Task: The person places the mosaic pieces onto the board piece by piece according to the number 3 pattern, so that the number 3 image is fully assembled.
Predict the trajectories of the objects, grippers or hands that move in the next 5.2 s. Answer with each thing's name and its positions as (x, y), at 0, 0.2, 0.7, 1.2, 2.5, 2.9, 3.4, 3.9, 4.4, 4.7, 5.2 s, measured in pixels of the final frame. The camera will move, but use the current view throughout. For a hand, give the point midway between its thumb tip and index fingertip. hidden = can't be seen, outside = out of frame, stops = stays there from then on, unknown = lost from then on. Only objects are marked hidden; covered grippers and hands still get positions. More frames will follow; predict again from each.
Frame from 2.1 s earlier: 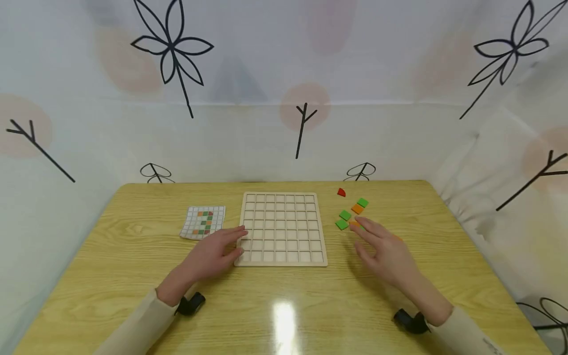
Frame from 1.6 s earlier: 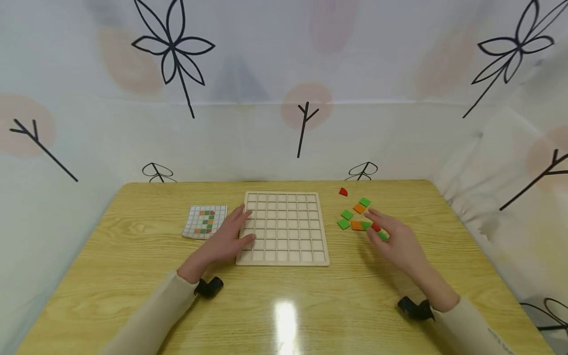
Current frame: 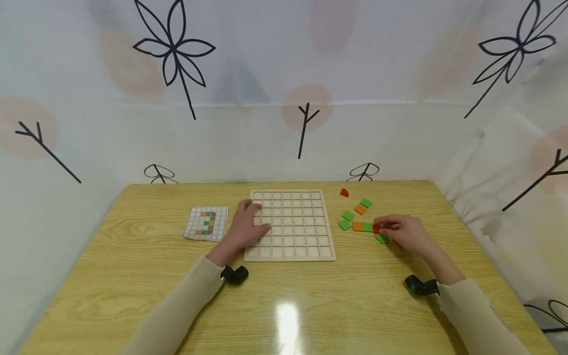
red quarter-circle tile: (376, 229) (376, 229) (377, 228) (382, 225) (338, 202) (316, 199) (303, 196) stops
right hand: (386, 228) (386, 228) (386, 226) (389, 226) (348, 205) (324, 200) (310, 198) stops

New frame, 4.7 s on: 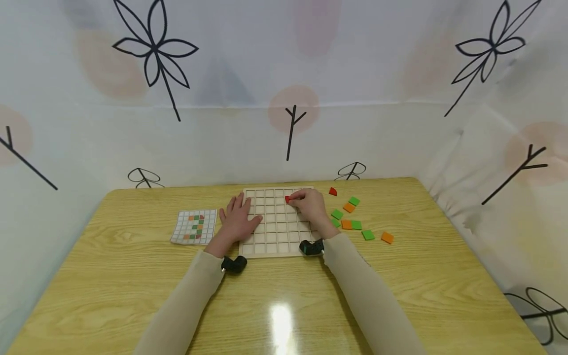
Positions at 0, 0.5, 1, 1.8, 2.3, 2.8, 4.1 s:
right hand: (296, 201) (296, 201) (305, 196) (328, 192) (345, 193) (356, 197) (343, 214)

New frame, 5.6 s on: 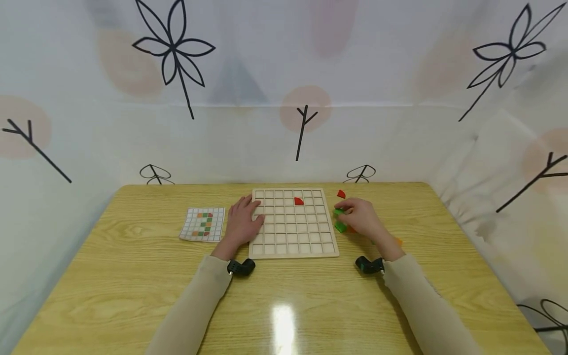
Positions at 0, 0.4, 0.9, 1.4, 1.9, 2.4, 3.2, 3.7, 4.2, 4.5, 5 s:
green square tile: (338, 213) (321, 210) (303, 207) (293, 201) stops
right hand: (345, 213) (328, 211) (308, 207) (298, 200) (297, 200) (297, 202) (297, 202) (298, 200) (304, 191) (316, 193) (345, 203)

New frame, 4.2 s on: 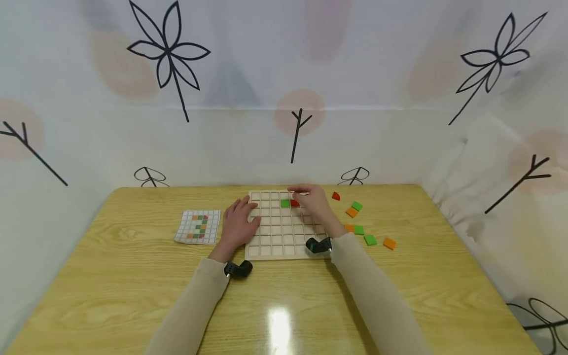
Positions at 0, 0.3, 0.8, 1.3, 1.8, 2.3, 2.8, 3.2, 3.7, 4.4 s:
orange square tile: (350, 229) (350, 229) (350, 229) (350, 229) (349, 229) (349, 230) (349, 229) (348, 227) (337, 223) (316, 215)
right hand: (299, 192) (310, 195) (339, 204) (355, 221) (356, 232) (355, 232) (356, 230) (354, 227) (343, 223) (321, 216)

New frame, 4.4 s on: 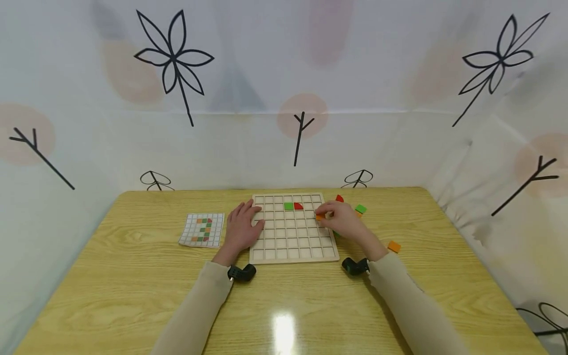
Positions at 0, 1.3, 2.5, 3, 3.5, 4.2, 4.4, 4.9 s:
orange square tile: (319, 217) (284, 208) (281, 208) stops
right hand: (325, 218) (288, 206) (287, 207) (287, 208) (286, 208) (291, 201) (293, 201) (303, 203)

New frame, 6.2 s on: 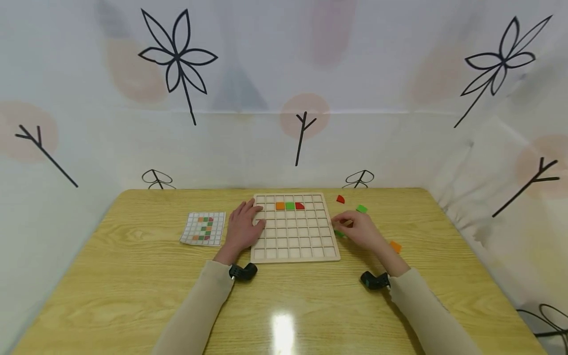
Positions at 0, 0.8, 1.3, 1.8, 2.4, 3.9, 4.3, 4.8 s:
green square tile: (340, 233) (341, 231) (342, 230) (335, 226) (323, 224) (302, 214) stops
right hand: (342, 226) (349, 233) (348, 230) (341, 227) (328, 225) (308, 214) stops

